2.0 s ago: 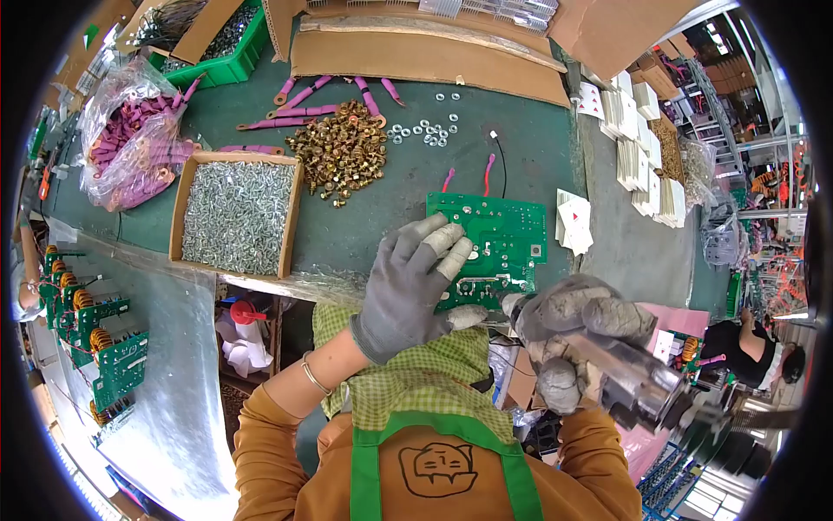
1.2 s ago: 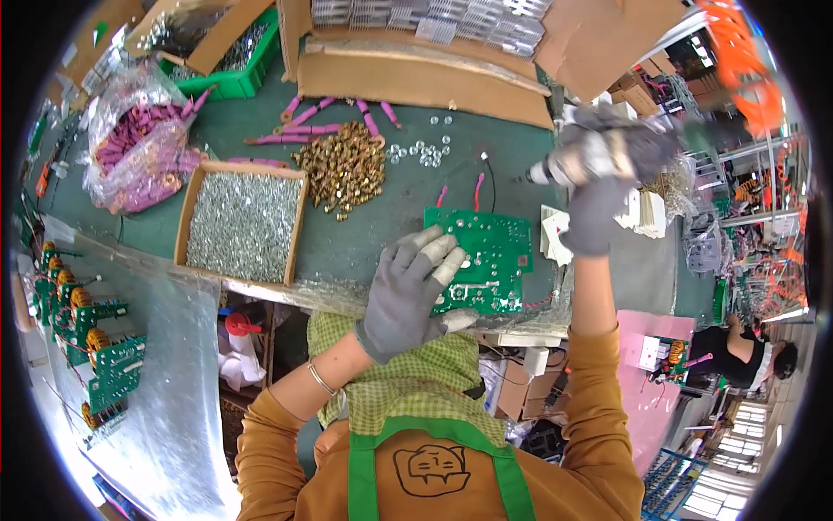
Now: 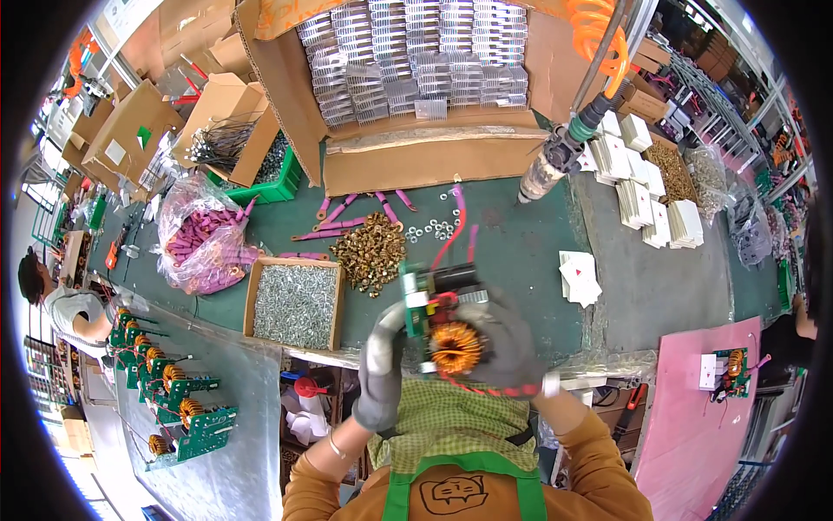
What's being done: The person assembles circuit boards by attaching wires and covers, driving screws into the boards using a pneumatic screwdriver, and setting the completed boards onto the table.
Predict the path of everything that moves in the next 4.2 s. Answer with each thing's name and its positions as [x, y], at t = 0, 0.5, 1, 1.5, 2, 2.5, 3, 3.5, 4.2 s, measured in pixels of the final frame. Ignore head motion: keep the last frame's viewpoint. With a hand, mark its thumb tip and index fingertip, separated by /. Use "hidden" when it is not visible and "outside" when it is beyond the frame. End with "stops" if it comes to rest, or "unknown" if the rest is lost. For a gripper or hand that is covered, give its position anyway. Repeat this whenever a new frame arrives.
pneumatic screwdriver: [560, 152] [560, 152] [560, 152] [560, 152] [560, 152] [543, 162] [559, 281] [575, 299] [585, 293]
green circuit board with copper coil: [445, 319] [535, 282] [495, 312] [493, 315] [491, 317] stops
left hand: [385, 334]/[411, 309] [428, 242]/[425, 238] [432, 337]/[435, 307] [442, 344]/[444, 309] [380, 311]/[379, 289] [407, 318]/[413, 304] [436, 308]/[458, 315] [443, 310]/[466, 318] [450, 320]/[458, 325]
right hand: [450, 361]/[462, 312] [527, 326]/[554, 277] [501, 342]/[485, 309] [499, 335]/[483, 316] [501, 357]/[486, 315] [537, 187]/[534, 156] [609, 290]/[585, 237] [592, 300]/[578, 289] [574, 275]/[574, 269]

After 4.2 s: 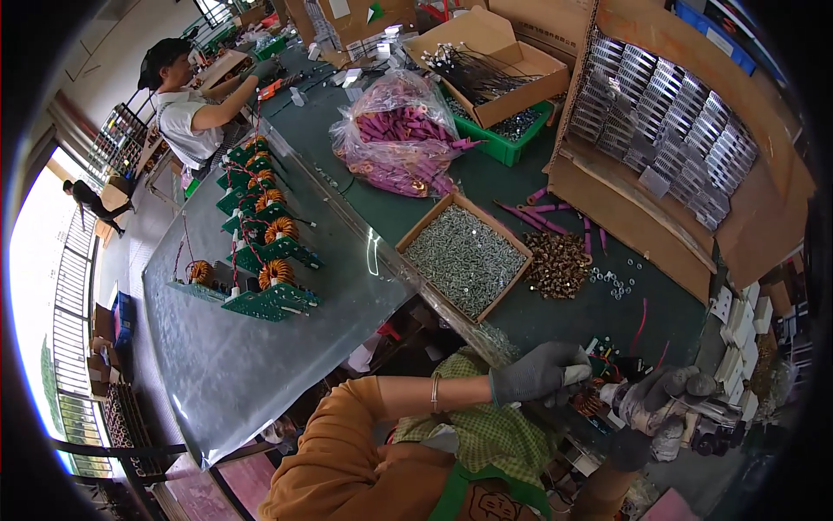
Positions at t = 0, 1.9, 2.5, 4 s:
pneumatic screwdriver: [679, 417] [673, 444] [659, 399] [721, 288]
purple wire with ring terminals: hidden [570, 364] [573, 367] [549, 346]
white cover with red triangle: hidden hidden [645, 426] [661, 393]
left hand: [587, 371]/[584, 378] [552, 367]/[564, 358] [559, 366]/[556, 361] [464, 237]/[470, 236]
right hand: [674, 398]/[680, 394] [643, 413]/[639, 389] [601, 367]/[632, 342] [645, 409]/[675, 392]

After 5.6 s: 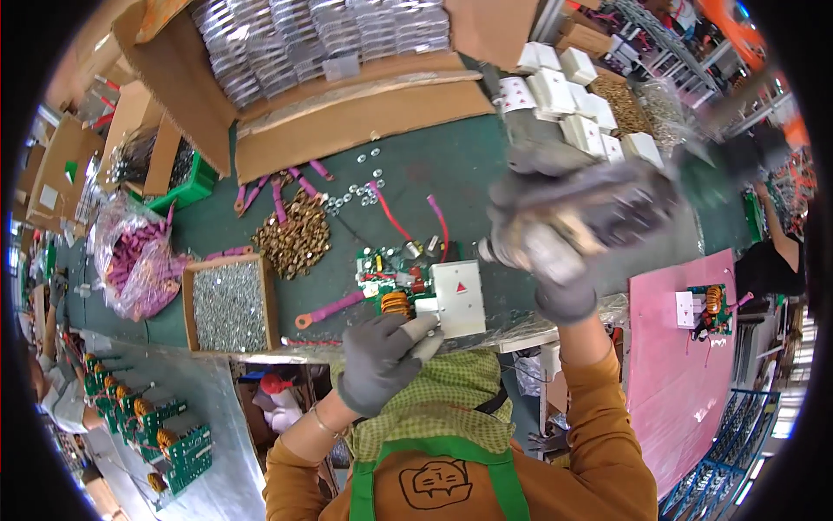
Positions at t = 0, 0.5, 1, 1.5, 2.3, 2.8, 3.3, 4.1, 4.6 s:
pneumatic screwdriver: [599, 215] [618, 309] [638, 332] [633, 280] [563, 221] [607, 333] [631, 312] [616, 329] [615, 307]
left hand: [431, 339]/[429, 320] [442, 351]/[441, 332] [470, 360]/[471, 332] [431, 344]/[459, 299] [445, 343]/[457, 299] [382, 285]/[458, 317] [452, 348]/[455, 322] [448, 346]/[445, 326] [454, 350]/[424, 292]
right hand: [528, 234]/[536, 182] [544, 319]/[529, 244] [579, 349]/[578, 258] [598, 325]/[597, 219] [471, 274]/[480, 211] [539, 411]/[538, 298] [596, 304]/[534, 281] [587, 348]/[556, 250] [539, 329]/[553, 263]

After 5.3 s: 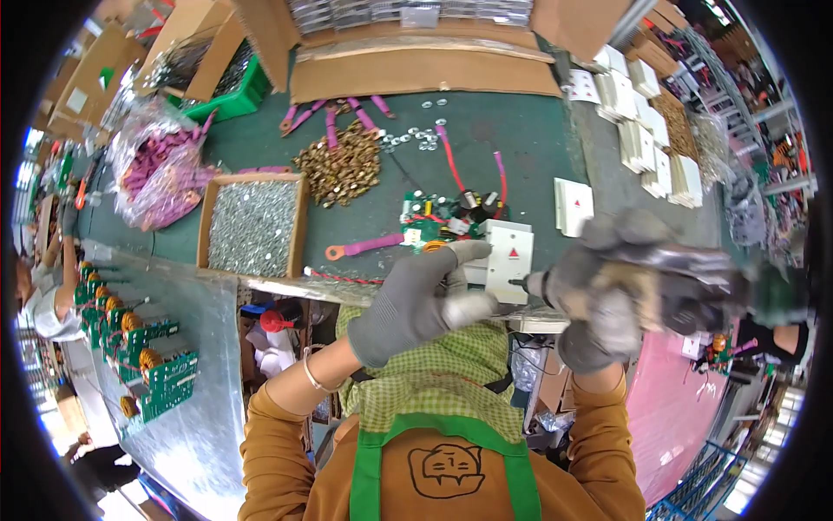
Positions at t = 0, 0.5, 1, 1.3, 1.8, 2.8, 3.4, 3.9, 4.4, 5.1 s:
pneumatic screwdriver: [651, 287] [648, 311] [640, 303] [655, 311] [645, 306] [632, 285] [615, 112] [566, 62] stops
green circuit board with copper coil: [456, 241] [456, 241] [456, 241] [456, 241] [456, 241] [456, 241] [456, 241] [491, 215] [685, 312] [705, 350]
purple wire with ring terminals: [368, 244] [368, 244] [368, 244] [368, 244] [368, 244] [368, 244] [368, 244] [417, 228] [730, 340] hidden
white cover with red triangle: [509, 264] [509, 264] [509, 264] [509, 264] [509, 264] [504, 265] [681, 332] stops
left hand: [490, 303]/[482, 248] [412, 238]/[476, 274] [475, 320]/[482, 291] [472, 317]/[480, 302] [470, 314]/[475, 292] [486, 309]/[461, 259] [372, 289]/[376, 262] [424, 293]/[400, 216] [480, 303]/[483, 262] [478, 300]/[490, 276]
right hand: [612, 281]/[596, 237] [606, 288]/[539, 328] [646, 324]/[663, 240] [643, 374]/[673, 240] [641, 381]/[662, 298] [574, 302]/[574, 236] [575, 106]/[578, 103] [445, 254]/[442, 210] [714, 322]/[717, 319] [716, 332]/[734, 328]

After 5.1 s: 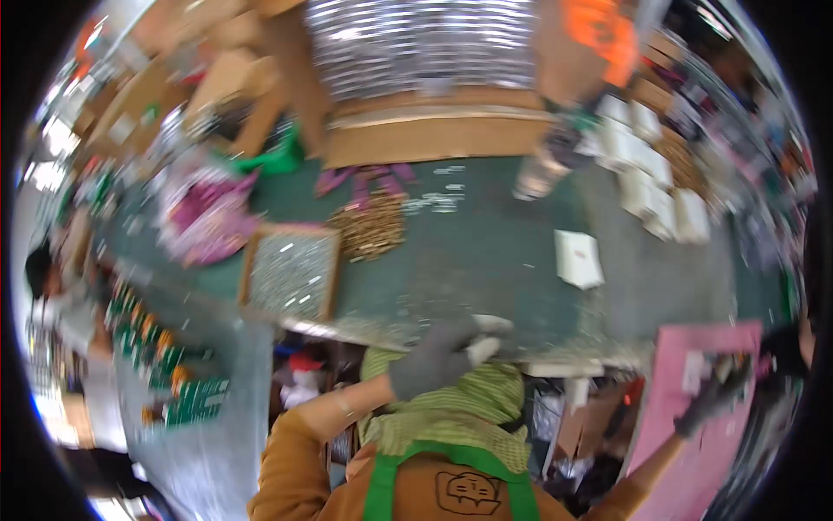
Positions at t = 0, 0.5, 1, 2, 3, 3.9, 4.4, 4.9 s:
pneumatic screwdriver: [553, 156] [553, 156] [553, 156] [553, 156] [623, 208] [606, 280] [552, 315] [542, 313]
green circuit board with copper coil: [195, 397] [195, 397] [210, 389] [492, 284] [480, 276] stops
left hand: [491, 346]/[502, 326] [166, 418]/[153, 412] [205, 399]/[200, 400] [460, 217]/[490, 239] [282, 268]/[298, 241] [337, 283]/[354, 265] [400, 299]/[440, 287] [421, 308]/[465, 298]
right hand: [725, 358]/[743, 351] [596, 250]/[607, 220] [570, 257]/[570, 237] [536, 274]/[542, 250] [598, 209]/[597, 225] [604, 352]/[585, 266] [564, 380]/[583, 264] [544, 391]/[565, 280]

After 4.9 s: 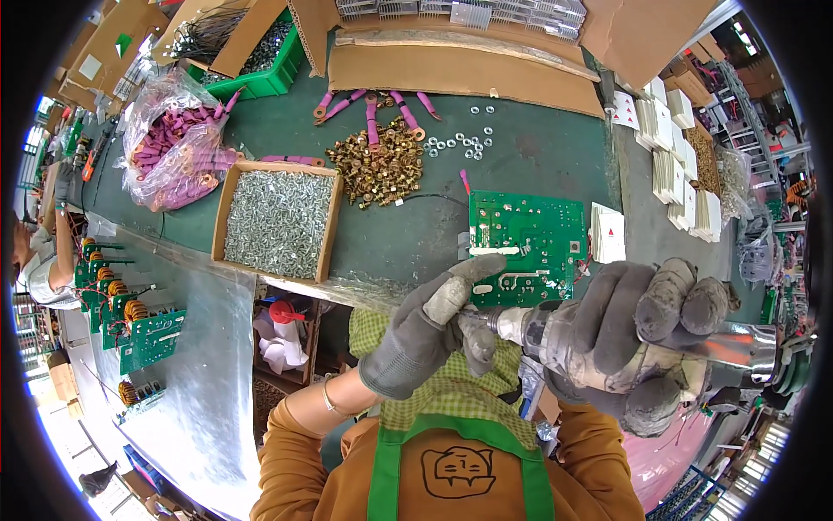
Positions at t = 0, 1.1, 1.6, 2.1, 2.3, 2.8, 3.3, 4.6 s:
pneumatic screwdriver: [651, 349] [615, 316] [602, 303] [680, 271] [666, 271] [683, 321] [690, 326] [683, 311]
left hand: [454, 285]/[495, 267] [456, 289]/[494, 229] [464, 294]/[493, 229] [469, 320]/[486, 231] [482, 306]/[492, 228] [519, 287]/[528, 264] [514, 293]/[518, 272] [497, 288]/[501, 234]
right hand: [631, 437]/[698, 327] [586, 327]/[571, 317] [533, 294]/[524, 282] [689, 301]/[661, 299] [638, 290]/[614, 292] [597, 257]/[563, 247] [564, 247]/[572, 250] [672, 310]/[655, 316]

